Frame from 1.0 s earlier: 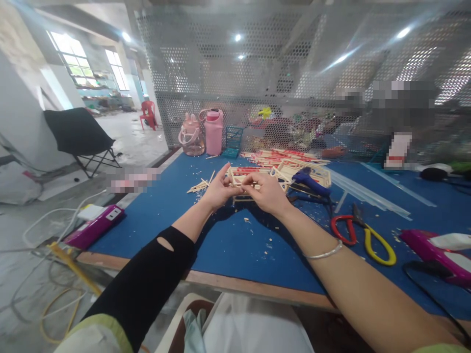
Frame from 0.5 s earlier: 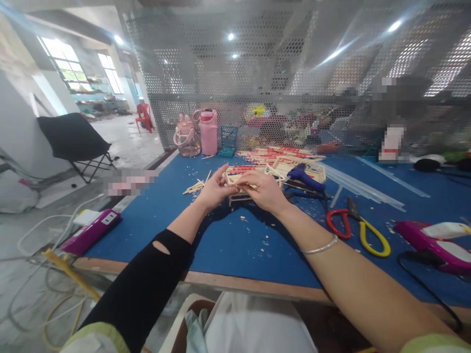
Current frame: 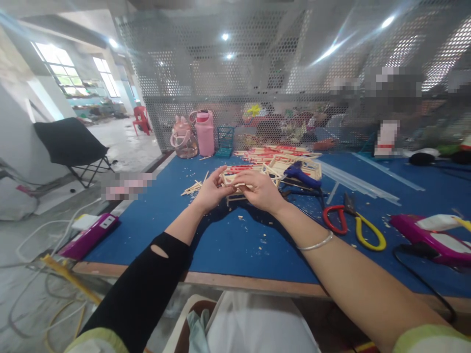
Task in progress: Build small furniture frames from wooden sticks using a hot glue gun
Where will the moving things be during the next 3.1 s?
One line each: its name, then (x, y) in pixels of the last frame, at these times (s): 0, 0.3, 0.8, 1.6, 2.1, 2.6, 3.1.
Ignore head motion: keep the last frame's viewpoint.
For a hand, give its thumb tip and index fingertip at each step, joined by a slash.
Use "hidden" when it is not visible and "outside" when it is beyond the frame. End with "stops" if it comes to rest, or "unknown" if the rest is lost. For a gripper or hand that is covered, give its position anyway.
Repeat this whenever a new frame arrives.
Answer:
wooden stick bed frame: (237, 186) (237, 187) (249, 182) stops
red and yellow scissors: (352, 220) (352, 220) (352, 220) (352, 220) (348, 216) (349, 246) (350, 327)
short wooden stick piece: (235, 186) (235, 185) (238, 176) (255, 214) (259, 220) (252, 214) (282, 224)
left hand: (236, 189)/(228, 166) (237, 190)/(228, 167) (214, 181)/(213, 164) (259, 220)/(258, 218) (257, 223)/(261, 224) (255, 214)/(247, 211) (282, 224)/(275, 227)
right hand: (239, 185)/(230, 187) (236, 183)/(228, 187) (240, 178)/(236, 180) (253, 218)/(251, 218) (328, 210)/(335, 211) unknown

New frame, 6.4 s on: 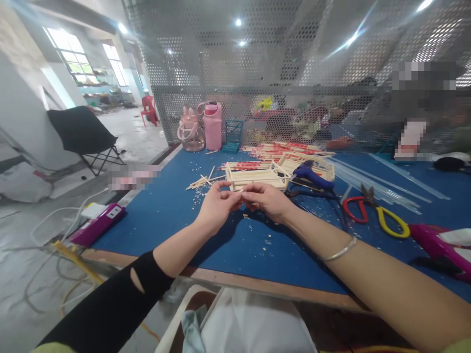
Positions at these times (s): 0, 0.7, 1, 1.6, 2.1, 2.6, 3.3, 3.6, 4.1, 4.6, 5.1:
wooden stick bed frame: (255, 177) (255, 178) (259, 177) (262, 175) (266, 174) (262, 178) (262, 182) (262, 183) (269, 184) stops
short wooden stick piece: (242, 192) (244, 191) (246, 190) (248, 187) (261, 179) (259, 178) (266, 177) (280, 169) (246, 195) stops
left hand: (243, 193)/(231, 185) (241, 196)/(240, 187) (247, 197)/(242, 183) (244, 191)/(243, 178) (258, 174)/(246, 182) (268, 174)/(261, 183) (256, 185)/(261, 169) (246, 184)/(256, 166) (247, 194)/(254, 179) (251, 194)/(254, 176) (245, 196)/(256, 177)
right hand: (239, 196)/(241, 195) (245, 190)/(244, 194) (247, 189)/(244, 193) (248, 185)/(246, 189) (261, 182)/(258, 186) (259, 183)/(256, 189) (267, 180)/(263, 184) (282, 170)/(281, 174) (251, 198)/(244, 200) (245, 197)/(239, 197) (247, 197)/(240, 197)

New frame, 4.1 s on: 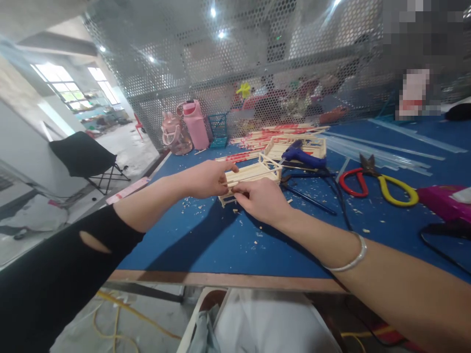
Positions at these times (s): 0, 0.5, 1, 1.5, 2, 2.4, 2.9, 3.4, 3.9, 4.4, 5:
wooden stick bed frame: (250, 176) (250, 178) (251, 179) (247, 178) (244, 180) (238, 199) (223, 202) (221, 215) (148, 211) (221, 220) (250, 211)
short wooden stick piece: (232, 191) (229, 194) (230, 191) (228, 195) (277, 141) (271, 150) (252, 162) (235, 167) hidden hidden (262, 150)
left hand: (230, 191)/(237, 173) (235, 190)/(238, 170) (230, 193)/(239, 171) (224, 184)/(232, 164) (222, 170)/(226, 162) (207, 144)/(203, 149) (216, 191)/(222, 190) (225, 189)/(220, 193) (179, 186)/(185, 187) (228, 197)/(226, 195) (248, 181)/(250, 181)
right hand: (237, 193)/(231, 197) (232, 193)/(227, 195) (233, 193)/(228, 193) (232, 193)/(230, 198) (282, 141)/(281, 149) (274, 151)/(274, 157) (251, 165)/(253, 171) (238, 170)/(232, 175) (225, 219)/(242, 218) (254, 165)/(258, 164) (258, 154)/(260, 159)

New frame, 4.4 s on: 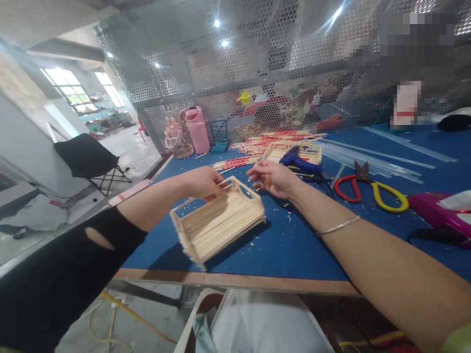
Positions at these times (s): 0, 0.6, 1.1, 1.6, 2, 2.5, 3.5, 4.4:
wooden stick bed frame: (219, 222) (248, 214) (237, 213) stops
short wooden stick piece: hidden (259, 156) (235, 180) (237, 174) (236, 185) stops
left hand: (227, 200)/(224, 198) (246, 185)/(248, 185) (241, 172)/(237, 172) (241, 173)/(237, 179) (232, 196)/(237, 176) (241, 193)/(237, 172) (242, 196)/(236, 176) (239, 195)/(237, 194)
right hand: (252, 170)/(256, 169) (255, 160)/(257, 164) (237, 182)/(232, 183) (239, 181)/(230, 174) (240, 187)/(233, 188) (240, 186)/(232, 187) (239, 186)/(236, 190) (237, 185)/(236, 188)

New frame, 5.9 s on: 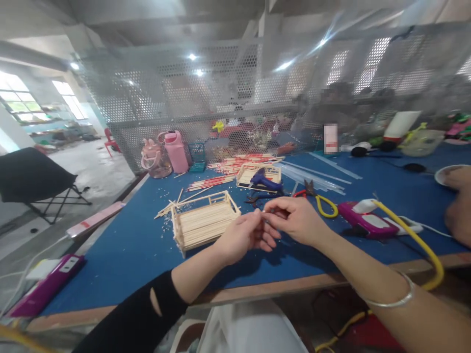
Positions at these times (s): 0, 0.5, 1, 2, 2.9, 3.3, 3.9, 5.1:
red and yellow scissors: (313, 198) (300, 202) (331, 204) (291, 229) (293, 234) (274, 246) (275, 253) (311, 193)
short wooden stick piece: (263, 214) hidden hidden (270, 234) (263, 221) (255, 205) (262, 216) hidden
left hand: (266, 207)/(272, 228) (275, 223)/(268, 238) (268, 219)/(261, 232) (274, 237)/(272, 238) (262, 221)/(264, 235) (253, 205)/(254, 219) (262, 216)/(256, 235) (270, 232)/(263, 246)
right hand: (263, 214)/(263, 220) (290, 205)/(292, 198) (310, 200)/(326, 202) (269, 227)/(273, 229) (271, 243)/(277, 215) (258, 249)/(255, 236) (260, 254)/(260, 252) (306, 190)/(309, 200)

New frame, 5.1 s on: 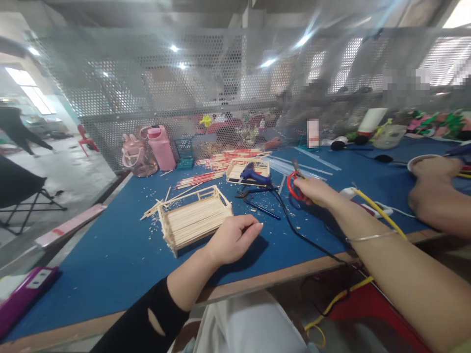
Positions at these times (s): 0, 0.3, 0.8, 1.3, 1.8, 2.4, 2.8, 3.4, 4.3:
wooden stick bed frame: (195, 219) (195, 219) (195, 219) (195, 219) (200, 223) (204, 224) (204, 225) (201, 223) (197, 222)
red and yellow scissors: (298, 185) (285, 186) (289, 198) (298, 195) stops
short wooden stick piece: hidden hidden hidden (224, 193) (208, 188) (208, 197) hidden hidden hidden
left hand: (262, 225)/(255, 240) (263, 227)/(255, 242) (262, 226)/(256, 241) (229, 189)/(230, 207) (194, 207)/(204, 190) (204, 204)/(216, 183) (206, 203)/(215, 186) (208, 200)/(213, 192) (204, 202)/(211, 189)
right hand: (293, 183)/(297, 192) (284, 187)/(292, 191) (286, 195)/(298, 196) (225, 197)/(220, 198) (208, 190)/(208, 191) (211, 199)/(206, 200) (210, 199)/(206, 202) (211, 195)/(207, 200) (217, 192)/(220, 197)

